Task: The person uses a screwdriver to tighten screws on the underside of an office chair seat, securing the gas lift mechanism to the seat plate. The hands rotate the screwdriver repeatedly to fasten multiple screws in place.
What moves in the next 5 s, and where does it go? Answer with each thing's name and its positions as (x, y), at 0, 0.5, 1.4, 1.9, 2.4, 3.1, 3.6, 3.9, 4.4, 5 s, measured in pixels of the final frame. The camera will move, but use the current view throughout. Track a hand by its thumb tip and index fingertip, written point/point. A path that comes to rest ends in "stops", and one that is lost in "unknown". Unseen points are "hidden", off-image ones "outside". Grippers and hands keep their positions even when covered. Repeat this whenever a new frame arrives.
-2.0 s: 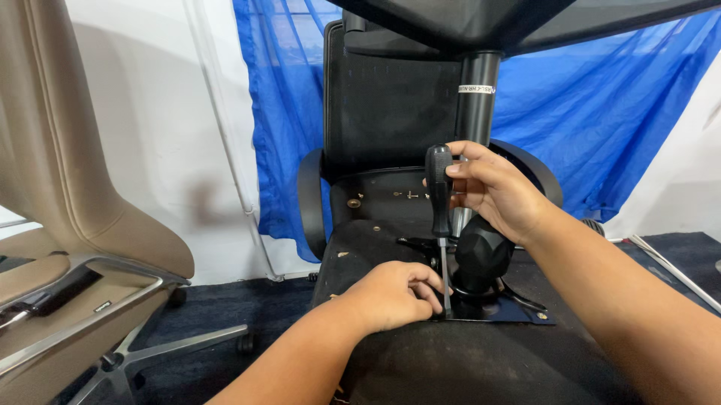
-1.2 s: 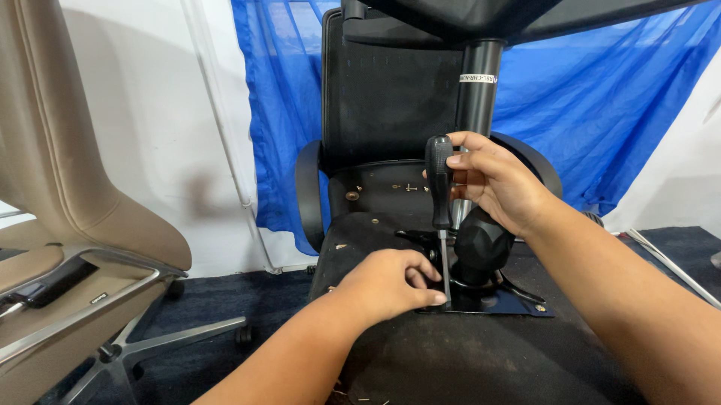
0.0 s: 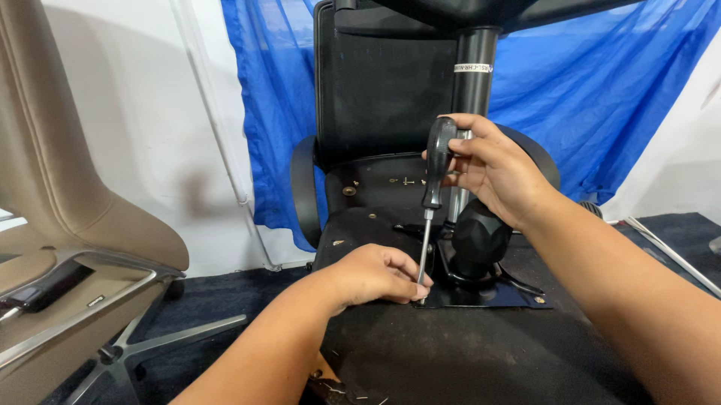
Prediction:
left hand: (418, 292)/(421, 287) (427, 300)/(420, 293) (437, 295)/(427, 293) (434, 296)/(437, 285) (430, 295)/(436, 280) (433, 290)/(434, 284) (433, 290)/(433, 285) (431, 293)/(432, 287) (431, 296)/(430, 287) (434, 296)/(429, 293)
right hand: (457, 140)/(438, 124) (441, 144)/(431, 121) (454, 144)/(437, 117) (437, 151)/(437, 118) (441, 152)/(434, 117) (439, 151)/(434, 123) (439, 150)/(435, 124) (438, 152)/(434, 126) (442, 145)/(430, 124) (440, 147)/(420, 139)

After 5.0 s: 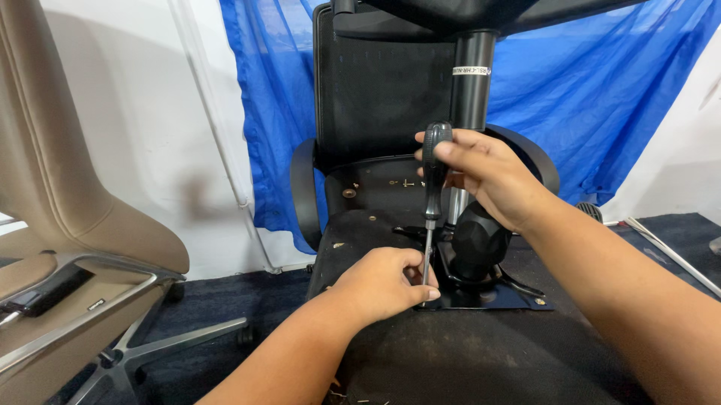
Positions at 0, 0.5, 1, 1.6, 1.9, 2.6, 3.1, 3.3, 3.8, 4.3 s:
left hand: (434, 297)/(429, 293) (433, 302)/(430, 291) (432, 298)/(424, 294) (425, 299)/(430, 293) (428, 300)/(429, 293) (442, 284)/(428, 279) (389, 204)/(391, 205) (405, 203)/(405, 189) (416, 212)/(417, 198) (412, 210)/(412, 203)
right hand: (439, 147)/(420, 139) (438, 151)/(430, 140) (450, 136)/(429, 147) (449, 136)/(436, 142) (459, 130)/(427, 126) (465, 136)/(425, 122) (444, 134)/(418, 133) (437, 144)/(415, 133) (435, 148)/(412, 135) (433, 155)/(427, 135)

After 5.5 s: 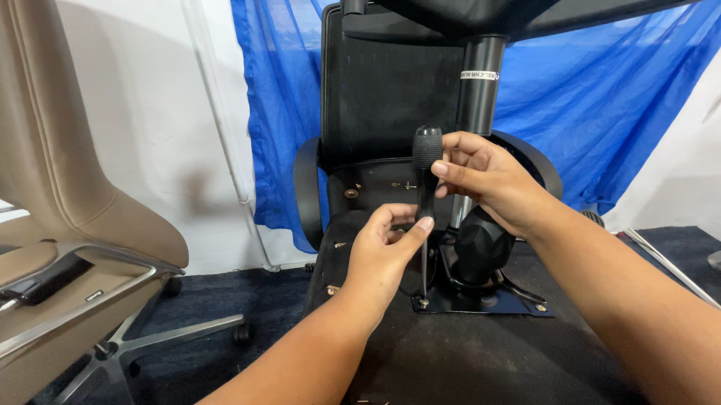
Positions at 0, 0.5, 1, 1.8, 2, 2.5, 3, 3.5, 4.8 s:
left hand: (429, 222)/(423, 212) (426, 222)/(419, 215) (428, 220)/(419, 209) (433, 224)/(424, 210) (422, 219)/(422, 208) (412, 213)/(422, 211) (422, 212)/(423, 213) (426, 219)/(426, 213) (423, 217)/(425, 213)
right hand: (437, 166)/(427, 152) (437, 174)/(429, 163) (438, 171)/(427, 161) (442, 175)/(423, 160) (438, 180)/(420, 159) (431, 193)/(418, 170) (426, 194)/(417, 162) (440, 196)/(414, 172) (425, 195)/(415, 178)

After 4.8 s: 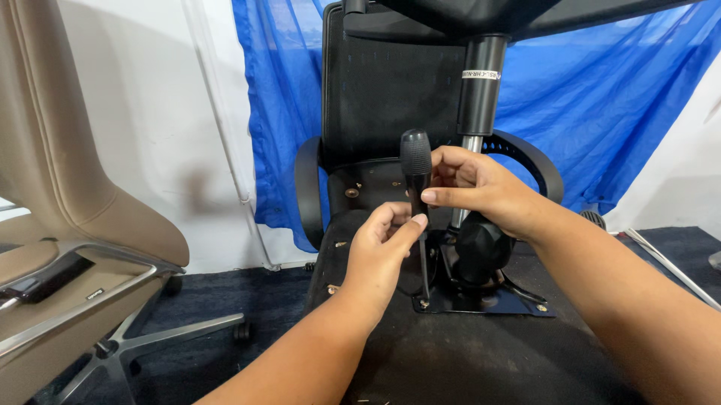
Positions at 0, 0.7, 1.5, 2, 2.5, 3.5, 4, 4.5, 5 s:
left hand: (423, 219)/(425, 214) (428, 225)/(422, 205) (428, 221)/(426, 210) (423, 217)/(424, 207) (422, 219)/(422, 206) (433, 226)/(426, 211) (421, 216)/(419, 209) (418, 213)/(422, 206) (437, 221)/(426, 210)

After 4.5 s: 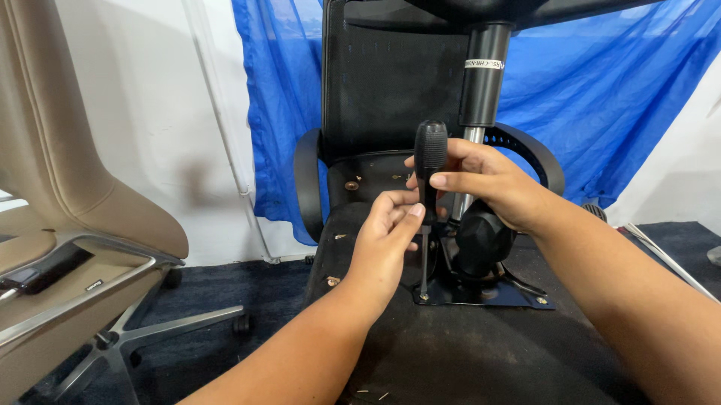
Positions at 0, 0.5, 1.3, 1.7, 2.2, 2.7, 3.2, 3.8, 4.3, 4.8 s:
left hand: (419, 206)/(423, 199) (438, 215)/(426, 203) (435, 218)/(430, 200) (430, 215)/(429, 203) (422, 212)/(418, 202) (421, 211)/(426, 206) (414, 304)/(408, 287) (426, 300)/(412, 290) stops
right hand: (432, 179)/(412, 164) (434, 179)/(418, 166) (431, 184)/(416, 172) (435, 189)/(415, 169) (429, 184)/(412, 160) (432, 181)/(416, 125) (426, 189)/(414, 112) (438, 160)/(436, 112) (435, 162)/(432, 115) (439, 156)/(423, 116)

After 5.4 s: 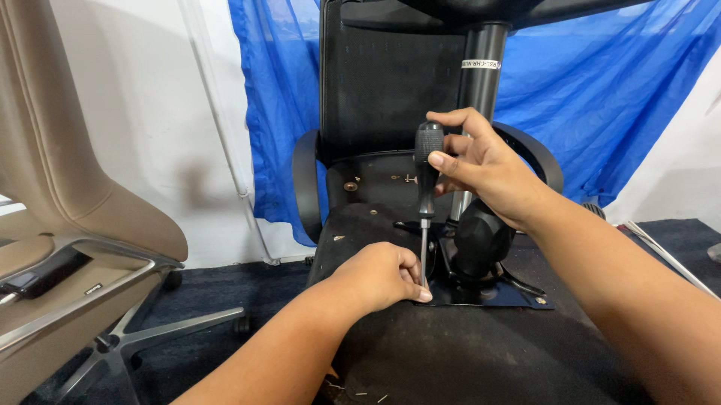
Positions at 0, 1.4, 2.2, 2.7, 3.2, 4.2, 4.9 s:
black-handled screwdriver: (426, 204) (428, 206) (430, 205) (430, 205) (437, 200) (540, 199) (572, 216)
left hand: (427, 298)/(417, 293) (432, 299)/(420, 292) (430, 302)/(420, 294) (430, 301)/(418, 293) (439, 300)/(415, 253) (541, 386)/(526, 313) (544, 326)/(527, 300)
right hand: (430, 157)/(426, 117) (431, 175)/(429, 118) (431, 176)/(435, 117) (430, 176)/(435, 118) (440, 161)/(444, 112) (553, 156)/(554, 113) (588, 175)/(590, 128)

